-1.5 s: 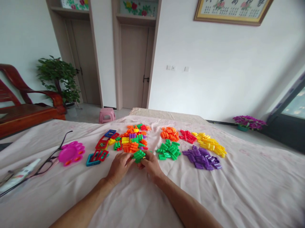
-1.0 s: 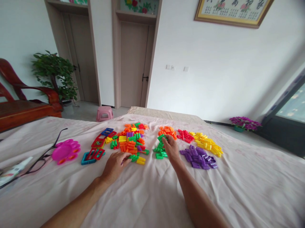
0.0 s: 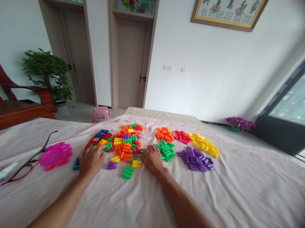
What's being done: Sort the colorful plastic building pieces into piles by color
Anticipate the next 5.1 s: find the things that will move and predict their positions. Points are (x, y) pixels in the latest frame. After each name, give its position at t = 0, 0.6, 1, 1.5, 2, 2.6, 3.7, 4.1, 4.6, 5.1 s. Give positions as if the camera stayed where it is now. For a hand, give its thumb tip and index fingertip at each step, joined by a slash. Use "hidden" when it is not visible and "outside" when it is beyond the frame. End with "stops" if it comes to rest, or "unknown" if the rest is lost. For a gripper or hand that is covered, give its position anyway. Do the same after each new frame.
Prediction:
green building block: (128, 172) (128, 172) (128, 172) (128, 172) (128, 172) (128, 172) (128, 172) (128, 172) (122, 171) (138, 152)
green building block: (142, 154) (135, 158) (141, 151) (172, 145) hidden hidden hidden hidden hidden hidden
green building block: hidden hidden hidden hidden (134, 157) (133, 159) (167, 145) (167, 146) hidden hidden
left hand: (103, 152)/(105, 147) (123, 159)/(126, 151) (117, 153)/(118, 151) (98, 147)/(101, 143) stops
right hand: (142, 157)/(141, 151) (136, 160)/(133, 154) (143, 153)/(141, 148) (168, 142)/(167, 140) (134, 163)/(134, 162) (133, 164)/(133, 155) (163, 143)/(165, 135) (163, 142)/(162, 141) (122, 184)/(124, 170) (140, 158)/(139, 150)

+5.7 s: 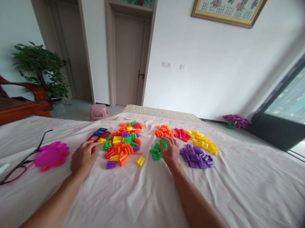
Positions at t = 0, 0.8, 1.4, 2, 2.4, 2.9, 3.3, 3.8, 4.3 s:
yellow building block: (141, 161) (140, 162) (191, 137) hidden hidden hidden hidden hidden hidden
orange plastic stick: (138, 154) (138, 154) (138, 154) (138, 154) (136, 153) (136, 161) stops
orange building block: hidden hidden hidden hidden (138, 141) (138, 141) (138, 141) (164, 128) hidden
right hand: (161, 143)/(161, 139) (140, 164)/(137, 160) (190, 138)/(190, 133) (181, 137)/(177, 135) (141, 155)/(141, 155) (140, 149)/(138, 149) (138, 143)/(136, 143) (165, 129)/(163, 125) (147, 142)/(142, 141)

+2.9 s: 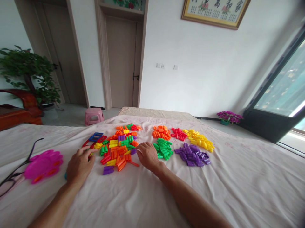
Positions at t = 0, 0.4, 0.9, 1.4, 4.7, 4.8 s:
orange building block: (134, 144) (135, 143) (161, 129) hidden hidden hidden
right hand: (137, 152)/(135, 151) (135, 145)/(134, 146) (161, 129)/(159, 126) (144, 144)/(139, 143) (175, 126)/(174, 124) (172, 125)/(170, 122)

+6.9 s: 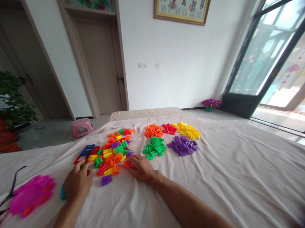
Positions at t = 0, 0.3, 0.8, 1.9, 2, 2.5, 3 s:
orange building block: (127, 164) (128, 159) (129, 159) (147, 134) hidden hidden hidden
right hand: (131, 169)/(126, 162) (133, 165)/(129, 158) (132, 166)/(129, 158) (146, 136)/(143, 134) (138, 146)/(135, 143) (129, 160)/(129, 156) (131, 158)/(130, 154)

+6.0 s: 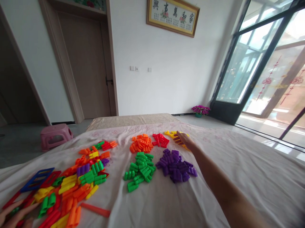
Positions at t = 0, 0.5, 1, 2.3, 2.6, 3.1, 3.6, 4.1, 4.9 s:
purple building block: outside outside outside outside outside outside outside outside (89, 216)
right hand: (177, 132)/(174, 137) (192, 137)/(191, 138) (178, 138)/(176, 135) (160, 162)/(158, 156) (139, 178)/(136, 176) (101, 207)/(103, 210) outside outside (86, 215)/(86, 210)

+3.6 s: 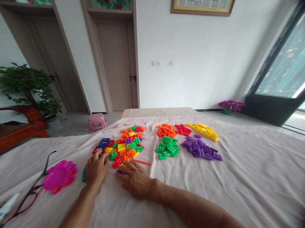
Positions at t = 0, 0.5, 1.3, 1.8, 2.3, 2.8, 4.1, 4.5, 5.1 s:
purple building block: (121, 172) (126, 182) (136, 168) (140, 164) (138, 167) (140, 163) hidden hidden hidden
right hand: (122, 186)/(116, 176) (126, 185)/(125, 180) (137, 164)/(137, 163) (141, 158)/(139, 157) (139, 164)/(138, 164) (140, 166)/(140, 163) (166, 137)/(162, 136) (143, 157)/(137, 148) (143, 152)/(140, 153)

